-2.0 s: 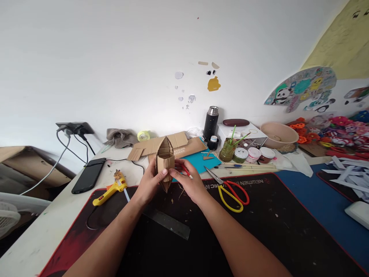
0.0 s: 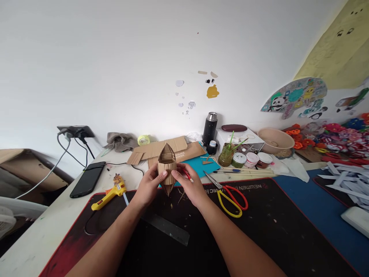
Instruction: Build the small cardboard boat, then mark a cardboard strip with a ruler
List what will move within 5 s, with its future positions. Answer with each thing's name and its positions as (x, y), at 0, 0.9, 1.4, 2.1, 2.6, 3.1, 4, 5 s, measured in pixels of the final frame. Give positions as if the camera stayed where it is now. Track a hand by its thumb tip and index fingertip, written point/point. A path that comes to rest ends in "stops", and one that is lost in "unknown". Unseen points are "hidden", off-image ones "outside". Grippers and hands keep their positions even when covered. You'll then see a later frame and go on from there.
left hand: (168, 170)/(170, 162) (166, 167)/(169, 164) (166, 166)/(170, 163) (162, 164)/(166, 165) (166, 168)/(170, 164) stops
right hand: (171, 170)/(173, 167) (170, 171)/(173, 168) (171, 170)/(173, 168) (174, 169)/(174, 168) (177, 166)/(175, 168) (176, 166)/(175, 169) (176, 166)/(175, 169) (168, 175)/(172, 166)

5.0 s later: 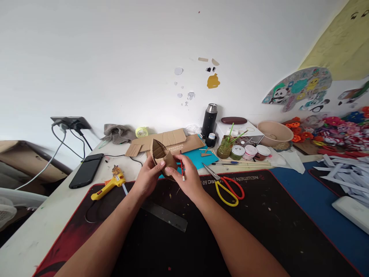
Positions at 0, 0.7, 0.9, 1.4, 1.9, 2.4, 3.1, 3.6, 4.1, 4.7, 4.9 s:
small cardboard boat: (164, 158) (159, 161) (160, 164) (164, 168) (164, 169) (148, 158) (162, 164) (170, 167) stops
red pencil: (182, 166) (183, 165) (181, 165) (178, 167) (178, 168) (179, 173) (170, 182) stops
left hand: (166, 160)/(165, 153) (154, 152)/(162, 153) (154, 152)/(164, 156) (159, 155)/(169, 159) (162, 155)/(167, 159) (135, 149)/(153, 148) (154, 151)/(164, 152) (166, 156)/(168, 156) (169, 157)/(171, 157) (169, 159)/(170, 158) (169, 160)/(169, 157)
right hand: (166, 167)/(171, 157) (164, 167)/(171, 156) (161, 171)/(170, 153) (158, 177)/(164, 155) (159, 175)/(166, 157) (181, 172)/(173, 167) (166, 171)/(167, 153) (177, 170)/(173, 154) (180, 171)/(175, 157) (178, 168)/(177, 161) (178, 168)/(176, 161)

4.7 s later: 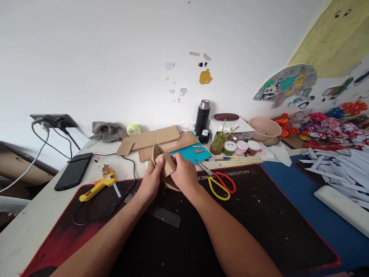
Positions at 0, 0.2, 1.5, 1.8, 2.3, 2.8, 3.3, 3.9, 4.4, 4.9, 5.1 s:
small cardboard boat: (165, 165) (166, 165) (169, 164) (169, 163) (157, 156) (163, 159) (162, 158) (158, 153) stops
left hand: (161, 157)/(163, 155) (161, 157)/(162, 154) (158, 154)/(167, 155) (162, 157)/(165, 154) (151, 153)/(153, 149) (158, 158)/(159, 154) (157, 158)/(159, 154) (151, 153)/(150, 153) (154, 157)/(151, 149) (148, 150)/(151, 147) (152, 153)/(151, 144)
right hand: (172, 166)/(170, 158) (171, 165)/(169, 158) (174, 164)/(171, 155) (174, 163)/(170, 154) (170, 156)/(170, 148) (168, 156)/(167, 152) (167, 157)/(167, 151) (176, 148)/(173, 150) (178, 146)/(177, 150) (176, 149)/(175, 148) (179, 147)/(180, 143)

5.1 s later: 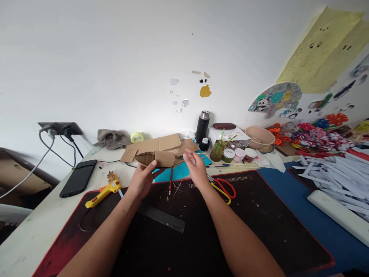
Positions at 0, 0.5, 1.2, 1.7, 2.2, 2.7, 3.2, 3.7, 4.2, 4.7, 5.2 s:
small cardboard boat: (161, 159) (165, 164) (165, 165) (166, 166) (166, 167) (165, 167) stops
left hand: (158, 159)/(155, 151) (165, 167)/(161, 157) (167, 167)/(162, 156) (166, 169)/(165, 159) (166, 169)/(165, 159) (164, 166)/(163, 159) (161, 164)/(163, 158) (165, 168)/(166, 159) (166, 167)/(165, 162) (160, 165)/(163, 162) (161, 164)/(162, 162)
right hand: (182, 154)/(182, 150) (169, 165)/(169, 158) (172, 161)/(171, 159) (170, 163)/(169, 160) (170, 164)/(170, 161) (172, 161)/(170, 160) (168, 164)/(167, 159) (171, 162)/(166, 159) (172, 161)/(167, 159) stops

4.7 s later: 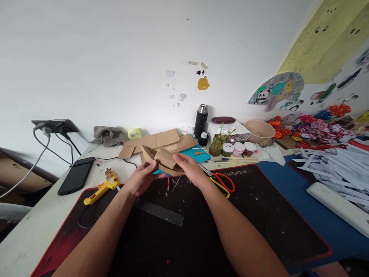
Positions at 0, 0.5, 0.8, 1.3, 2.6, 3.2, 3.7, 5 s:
small cardboard boat: (163, 160) (162, 160) (145, 149) (147, 150) (151, 152) (161, 158) stops
red pencil: (169, 178) (169, 178) (169, 178) (169, 172) (171, 161) (183, 163) (184, 161) (181, 161)
left hand: (157, 161)/(160, 158) (158, 160)/(160, 158) (138, 150)/(139, 152) (141, 151)/(142, 154) (148, 153)/(146, 154) (160, 159)/(158, 156) (161, 160)/(160, 156) (161, 159)/(161, 156)
right hand: (171, 154)/(166, 155) (171, 154)/(166, 155) (181, 149)/(180, 153) (168, 176)/(166, 172) (176, 154)/(178, 163) (177, 154)/(173, 164) (179, 152)/(171, 157) (178, 153)/(168, 157)

